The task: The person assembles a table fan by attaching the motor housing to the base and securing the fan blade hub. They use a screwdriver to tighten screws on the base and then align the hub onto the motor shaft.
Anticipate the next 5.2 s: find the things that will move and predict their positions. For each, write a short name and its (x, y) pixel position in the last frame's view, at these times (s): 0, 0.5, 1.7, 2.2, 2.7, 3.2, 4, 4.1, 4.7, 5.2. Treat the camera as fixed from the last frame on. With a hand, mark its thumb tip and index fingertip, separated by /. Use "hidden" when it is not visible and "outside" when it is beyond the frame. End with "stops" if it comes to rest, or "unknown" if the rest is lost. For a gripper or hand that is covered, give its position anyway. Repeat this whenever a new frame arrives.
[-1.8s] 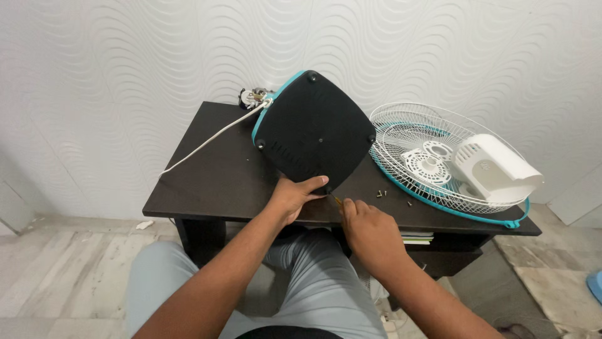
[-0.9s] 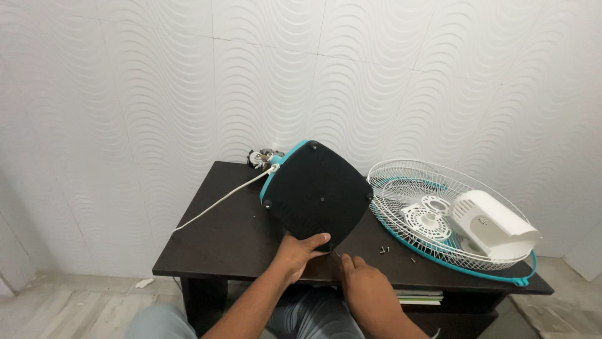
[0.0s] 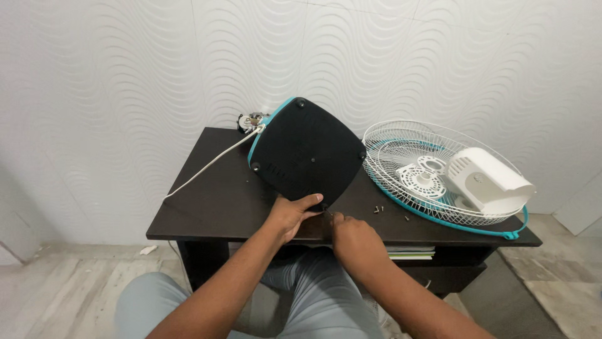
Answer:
teal table fan body with motor: (307, 153) (305, 151) (308, 150) (307, 152) (307, 152) (306, 153) (304, 157) (303, 157) (290, 159) (293, 167)
yellow-handled screwdriver: (331, 216) hidden (334, 216) (387, 227) (402, 221) (427, 222) (418, 217) (417, 215) (425, 224) (425, 224)
left hand: (320, 198)/(311, 183) (318, 198)/(308, 186) (319, 197)/(304, 182) (320, 198)/(309, 186) (320, 198)/(309, 185) (321, 198)/(308, 185) (319, 199)/(311, 184) (317, 198)/(312, 186) (309, 198)/(310, 188) (290, 203)/(290, 218)
right hand: (337, 227)/(340, 227) (331, 216)/(337, 224) (342, 214)/(331, 222) (385, 239)/(393, 229) (400, 223)/(408, 216) (434, 228)/(436, 221) (426, 222)/(431, 217) (417, 215)/(423, 212) (314, 182)/(312, 176) (318, 186)/(321, 176)

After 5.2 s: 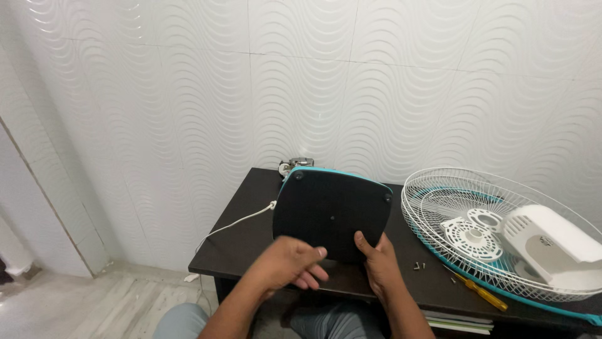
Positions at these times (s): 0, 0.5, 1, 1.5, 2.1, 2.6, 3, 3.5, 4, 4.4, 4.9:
teal table fan body with motor: (331, 209) (321, 219) (321, 215) (319, 219) (310, 205) (308, 201) (310, 195) (318, 192) stops
left hand: (324, 248)/(324, 262) (322, 212)/(309, 172) (309, 225)/(304, 186) (308, 229)/(301, 192) (298, 237)/(289, 202) (285, 232)/(281, 203) (284, 220)/(283, 198) (285, 221)/(290, 203) (282, 221)/(289, 202) (282, 219)/(290, 200) (277, 212)/(280, 196)
right hand: (355, 231)/(359, 220) (346, 235)/(354, 224) (341, 239)/(353, 225) (340, 247)/(354, 235) (338, 255)/(357, 236) (338, 256)/(357, 236) (339, 254)/(350, 234) (345, 262)/(337, 236) (321, 266)/(334, 234) (316, 270)/(337, 228) (313, 266)/(334, 227)

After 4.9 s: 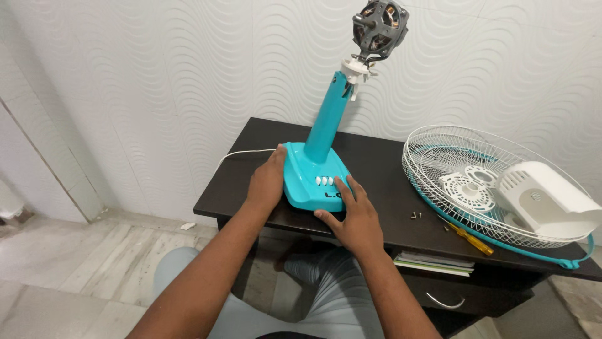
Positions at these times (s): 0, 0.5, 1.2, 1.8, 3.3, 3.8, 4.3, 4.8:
left hand: (280, 164)/(283, 148) (285, 168)/(287, 155) (320, 204)/(315, 173) (320, 201)/(321, 169) (324, 201)/(312, 164) (323, 200)/(314, 171) (323, 201)/(313, 171) (324, 201)/(323, 171)
right hand: (316, 213)/(338, 178) (313, 213)/(338, 179) (313, 205)/(338, 172) (314, 206)/(329, 175) (314, 205)/(328, 173) (314, 205)/(338, 166) (313, 206)/(334, 172) (315, 206)/(335, 172)

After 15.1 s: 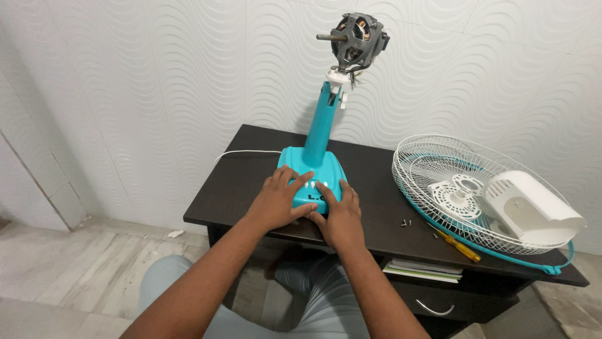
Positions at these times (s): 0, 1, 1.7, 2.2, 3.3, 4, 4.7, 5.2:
right hand: (307, 215)/(319, 184) (308, 215)/(322, 179) (307, 214)/(326, 182) (306, 216)/(321, 181) (307, 213)/(328, 176) (307, 214)/(325, 182) (308, 214)/(312, 184) (308, 214)/(325, 179)

